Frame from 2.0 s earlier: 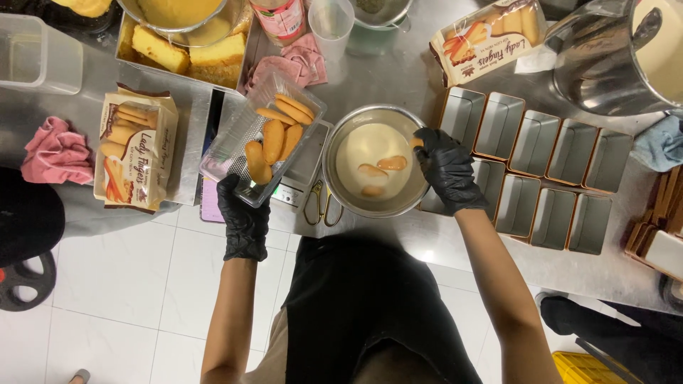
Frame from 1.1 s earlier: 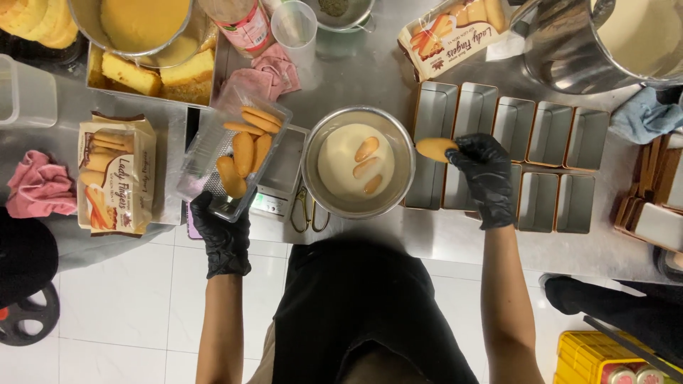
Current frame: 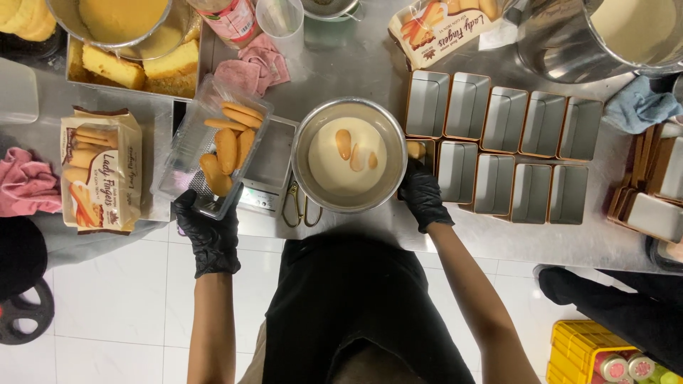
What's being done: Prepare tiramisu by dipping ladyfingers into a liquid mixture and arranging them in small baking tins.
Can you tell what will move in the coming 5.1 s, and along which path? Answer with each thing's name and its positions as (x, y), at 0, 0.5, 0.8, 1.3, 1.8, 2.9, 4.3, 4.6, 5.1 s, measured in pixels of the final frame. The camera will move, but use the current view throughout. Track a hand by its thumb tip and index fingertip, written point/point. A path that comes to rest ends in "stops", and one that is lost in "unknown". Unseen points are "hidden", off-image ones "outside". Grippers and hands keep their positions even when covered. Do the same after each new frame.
clear plastic biscuit tray: (217, 147) (227, 143) (218, 152) (244, 153) (259, 160) stops
ladyfinger biscuit: (372, 160) (377, 153) (380, 148) (385, 139) (359, 143) (392, 139) (434, 166) (429, 167) (422, 167)
left hand: (187, 194)/(201, 191) (195, 190)/(211, 186) (193, 197)/(205, 196) (218, 193)/(232, 191) (239, 197)/(250, 194) (327, 208)/(330, 198) (324, 196)/(326, 202) stops
right hand: (403, 184)/(404, 171) (347, 170)/(348, 134) (362, 158)/(358, 143) (384, 146)/(384, 128) (356, 151)/(356, 137) (389, 142)/(397, 129) (440, 166)/(448, 163) (421, 170)/(424, 167) (408, 190)/(410, 186)

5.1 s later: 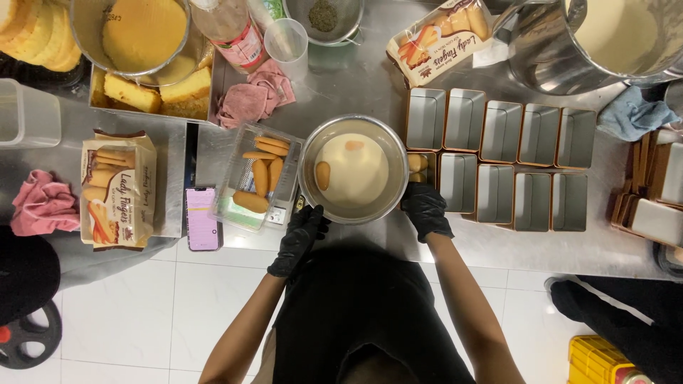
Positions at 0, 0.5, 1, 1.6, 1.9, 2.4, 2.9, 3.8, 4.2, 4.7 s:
ladyfinger biscuit: (354, 145) (354, 145) (341, 154) (325, 165) (320, 176) (326, 177) (333, 195) (338, 200) (418, 171) (408, 193)
left hand: (321, 209)/(323, 213) (320, 211)/(325, 215) (321, 211)/(326, 214) (322, 208)/(327, 213) (320, 211)/(327, 207) (320, 214)/(327, 207) (322, 209)/(327, 212) (321, 209)/(325, 214) (319, 213)/(322, 213) (327, 185)/(334, 176)
right hand: (403, 200)/(405, 196) (403, 181)/(400, 167) (346, 155)/(336, 140) (331, 172)/(329, 161) (319, 183)/(314, 166) (329, 196)/(320, 174) (337, 207)/(328, 189) (343, 214)/(336, 198) (422, 184)/(420, 163) (406, 199)/(406, 196)

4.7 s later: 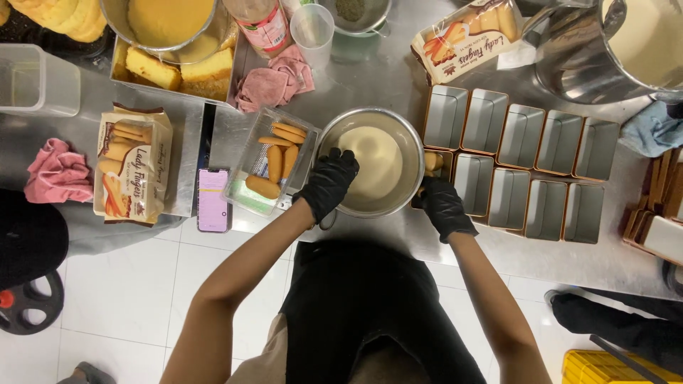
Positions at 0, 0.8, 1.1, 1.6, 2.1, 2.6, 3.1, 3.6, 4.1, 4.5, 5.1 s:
ladyfinger biscuit: hidden hidden (367, 177) (352, 166) (358, 159) (395, 141) (397, 148) (407, 148) (408, 159) (429, 187) hidden
left hand: (343, 175)/(351, 166) (342, 179)/(342, 167) (358, 182)/(360, 173) (335, 185)/(339, 157) (337, 191)/(336, 171) (351, 197)/(351, 176) stops
right hand: (420, 195)/(421, 193) (435, 182)/(434, 171) (401, 177)/(397, 165) (359, 169)/(359, 160) (369, 160)/(370, 148) (399, 141)/(405, 128) (400, 149)/(405, 137) (403, 155)/(406, 145) (429, 172)/(425, 158) (432, 194)/(433, 186) (431, 191)/(430, 192)

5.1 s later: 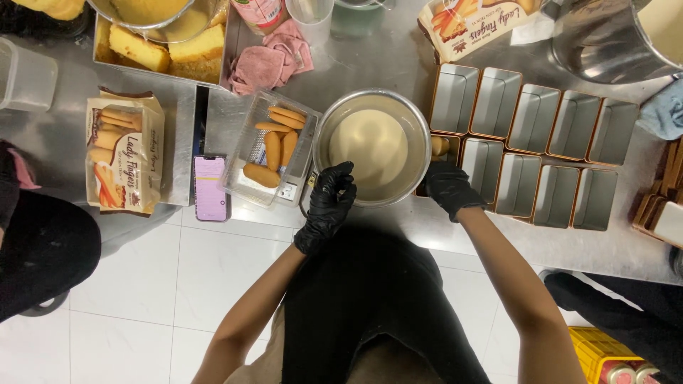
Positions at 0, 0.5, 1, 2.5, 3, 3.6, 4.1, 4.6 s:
ladyfinger biscuit: hidden hidden hidden hidden hidden hidden (345, 90) (383, 132)
ladyfinger biscuit: hidden hidden hidden hidden hidden hidden (312, 96) (334, 126)
ladyfinger biscuit: hidden hidden hidden hidden hidden hidden (282, 119) (341, 139)
left hand: (350, 187)/(349, 166) (370, 200)/(374, 184) (419, 212)/(413, 210) (429, 225)/(421, 211) (303, 164)/(288, 144) (284, 151)/(273, 143) (278, 153)/(265, 131) (344, 169)/(340, 147)
right hand: (432, 181)/(431, 182) (429, 173)/(433, 179) (425, 177)/(426, 173) (428, 177)/(426, 179) (363, 159)/(354, 143) (291, 142)/(277, 116) (331, 116)/(332, 94) (369, 138)/(385, 121)

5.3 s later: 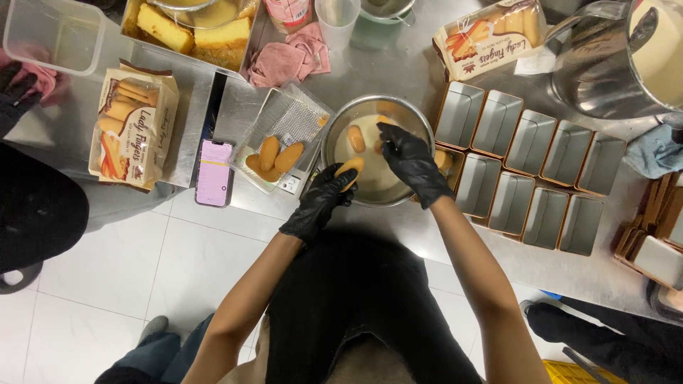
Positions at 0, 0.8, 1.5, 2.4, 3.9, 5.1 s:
ladyfinger biscuit: (349, 171) (332, 175) stops
ladyfinger biscuit: (356, 139) (356, 139) (357, 154) (350, 159) (371, 136) (401, 122)
left hand: (353, 175)/(356, 171) (335, 178)/(339, 170) (336, 178)/(337, 168) (337, 177)/(340, 170) stops
right hand: (377, 155)/(372, 129) (368, 155)/(367, 138) (350, 188)/(357, 175) (371, 171)/(374, 163) (385, 141)/(381, 132) (397, 131)/(401, 114)

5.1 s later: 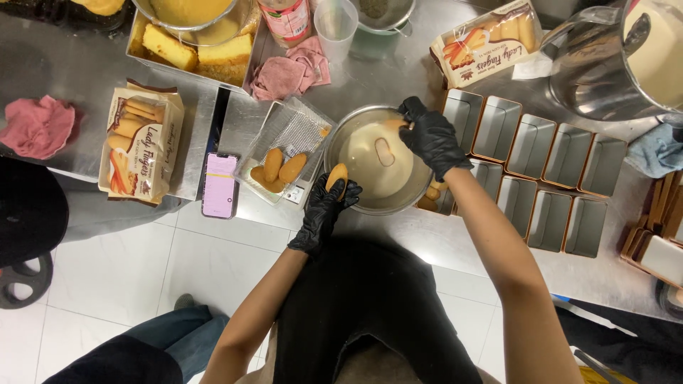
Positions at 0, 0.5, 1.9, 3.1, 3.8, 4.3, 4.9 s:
ladyfinger biscuit: (397, 125) (401, 133) (461, 112) (456, 105) stops
ladyfinger biscuit: (384, 151) (384, 151) (384, 151) (364, 145) (395, 128) (399, 139) (401, 140)
right hand: (395, 134)/(398, 116) (402, 136)/(405, 118) (461, 114)/(467, 105) (370, 157)/(369, 134) (392, 138)/(391, 123) (400, 143)/(398, 128) (402, 145)/(403, 133)

